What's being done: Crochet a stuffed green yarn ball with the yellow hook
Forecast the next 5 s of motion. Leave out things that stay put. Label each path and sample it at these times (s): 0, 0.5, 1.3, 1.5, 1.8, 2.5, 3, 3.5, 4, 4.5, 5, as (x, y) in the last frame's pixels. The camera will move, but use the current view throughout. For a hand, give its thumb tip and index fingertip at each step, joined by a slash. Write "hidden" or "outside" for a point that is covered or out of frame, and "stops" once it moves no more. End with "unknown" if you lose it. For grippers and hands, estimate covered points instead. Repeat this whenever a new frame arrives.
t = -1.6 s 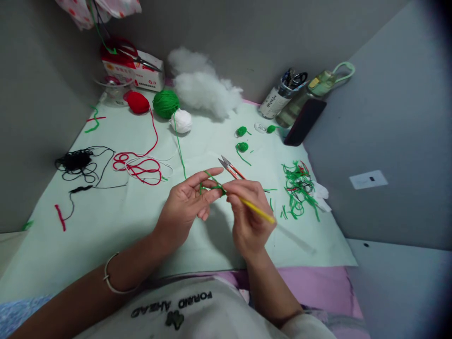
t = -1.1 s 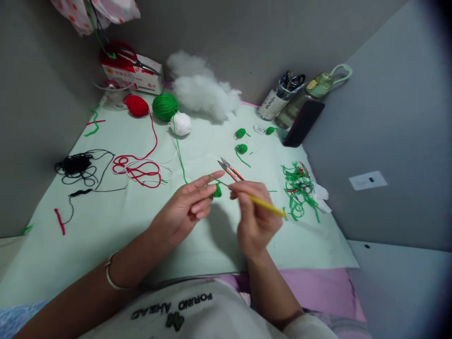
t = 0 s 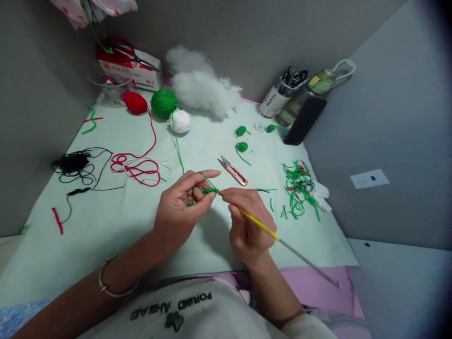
yellow-handled crochet hook: (259, 224) (248, 237) (269, 193) (267, 191) (271, 194) (266, 201) (265, 196) (264, 222) (266, 202) (263, 199) (266, 214)
small green crochet piece with working yarn: (213, 191) (218, 193) (218, 193) (220, 193) (216, 195) (224, 196) (223, 197) (214, 195) (223, 197) (222, 198) (214, 196)
left hand: (219, 192)/(221, 174) (225, 196)/(227, 173) (222, 190)/(224, 173) (224, 190)/(227, 177) (220, 192)/(223, 176) (229, 195)/(228, 171) (226, 193)/(230, 175) (223, 197)/(220, 173) (227, 197)/(227, 175) (226, 194)/(228, 178) (219, 194)/(220, 176)
right hand: (233, 206)/(220, 202) (226, 207)/(217, 199) (248, 189)/(235, 189) (244, 186)/(234, 187) (249, 191)/(236, 191) (234, 193)/(224, 190) (241, 189)/(231, 188) (231, 207)/(220, 198) (236, 195)/(226, 192) (239, 191)/(229, 191) (240, 204)/(229, 196)

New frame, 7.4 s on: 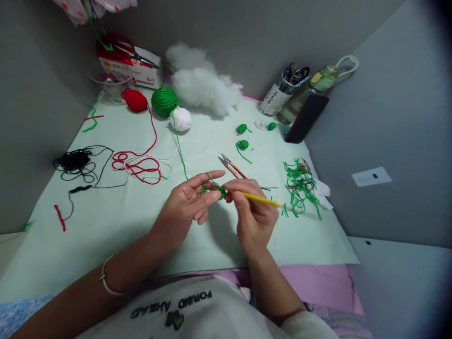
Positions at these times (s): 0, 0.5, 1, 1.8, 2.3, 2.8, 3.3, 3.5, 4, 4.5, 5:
yellow-handled crochet hook: (261, 200) (264, 194) (271, 203) (254, 210) (263, 191) (258, 215) (264, 195) (241, 222) (262, 184) (241, 225) (243, 216)
right hand: (232, 193)/(223, 188) (238, 187)/(229, 187) (244, 195)/(232, 191) (229, 194)/(219, 190) (239, 185)/(229, 184) (227, 201)/(217, 194) (235, 188)/(224, 187) (225, 197)/(217, 187) (246, 181)/(235, 183) (224, 201)/(214, 193) (224, 195)/(214, 188)

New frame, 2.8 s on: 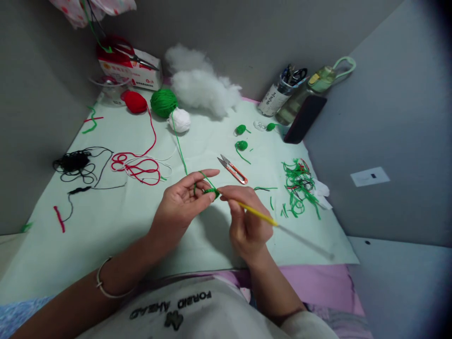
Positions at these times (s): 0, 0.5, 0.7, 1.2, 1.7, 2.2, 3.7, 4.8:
yellow-handled crochet hook: (258, 215) (263, 195) (241, 222) (262, 184) (241, 225) (242, 216) (274, 196) (275, 200)
left hand: (221, 192)/(218, 171) (225, 192)/(228, 174) (221, 190)/(224, 175) (219, 190)/(223, 175) (219, 190)/(221, 173) (222, 188)/(224, 172) (220, 189)/(220, 187) (221, 190)/(219, 192)
right hand: (227, 202)/(217, 194) (235, 188)/(224, 187) (225, 197)/(217, 188) (245, 181)/(235, 183) (224, 201)/(214, 193) (224, 195)/(214, 189) (254, 189)/(241, 188) (248, 192)/(235, 193)

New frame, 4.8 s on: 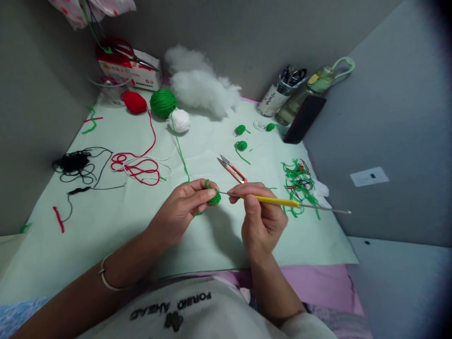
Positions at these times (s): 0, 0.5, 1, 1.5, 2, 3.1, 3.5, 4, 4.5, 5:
yellow-handled crochet hook: (274, 201) (266, 187) (269, 186) (275, 194) (266, 197) (273, 189) (260, 229) (266, 197) (262, 196) (270, 199)
small green crochet piece with working yarn: (215, 198) (223, 199) (223, 197) (220, 197) (224, 198) (223, 193) (217, 192) (223, 195) (223, 197) (215, 194)
left hand: (220, 190)/(218, 192) (230, 199)/(228, 182) (225, 191)/(223, 191) (223, 188)/(220, 191) (229, 196)/(221, 163) (224, 192)/(219, 164) (225, 195)/(211, 161) (229, 195)/(226, 170) (226, 192)/(229, 173) (222, 193)/(223, 173)
right hand: (247, 192)/(234, 193) (251, 183)/(239, 189) (256, 181)/(242, 187) (251, 189)/(240, 191) (242, 192)/(232, 192) (251, 186)/(242, 186) (226, 204)/(215, 198) (237, 189)/(229, 187) (239, 188)/(230, 188) (242, 193)/(232, 190)

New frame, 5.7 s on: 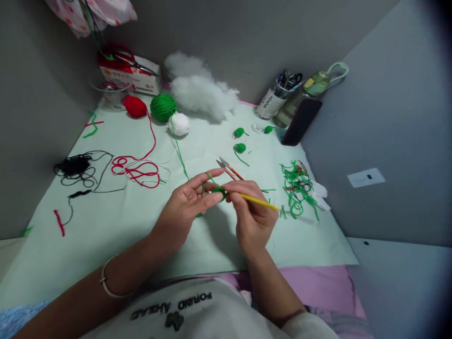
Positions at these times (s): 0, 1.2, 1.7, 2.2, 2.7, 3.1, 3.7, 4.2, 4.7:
yellow-handled crochet hook: (259, 202) (254, 229) (268, 192) (268, 190) (258, 186) (264, 183) (250, 232) (264, 197) (259, 195)
left hand: (225, 193)/(225, 171) (220, 194)/(217, 170) (218, 193)/(222, 178) (218, 190)/(223, 178) (221, 201)/(223, 175) (215, 190)/(221, 176) (222, 197)/(216, 170) (224, 191)/(226, 172) (220, 191)/(221, 173)
right hand: (230, 194)/(221, 190) (227, 207)/(217, 203) (250, 187)/(239, 188) (252, 187)/(241, 189) (244, 182)/(233, 186) (251, 180)/(238, 187) (220, 207)/(209, 200) (238, 188)/(228, 187) (237, 189)/(228, 190)

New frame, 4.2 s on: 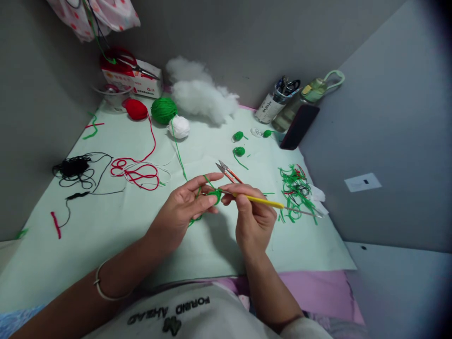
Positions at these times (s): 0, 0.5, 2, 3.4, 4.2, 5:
yellow-handled crochet hook: (263, 202) (259, 199) (258, 197) (242, 230) (265, 204) (247, 214)
left hand: (224, 194)/(226, 176) (220, 194)/(221, 177) (221, 196)/(224, 178) (220, 193)/(226, 183) (217, 197)/(216, 180) (224, 197)/(223, 177)
right hand: (237, 192)/(227, 190) (237, 192)/(228, 193) (236, 192)/(228, 191) (226, 204)/(217, 196) (241, 198)/(229, 195) (224, 199)/(216, 194)

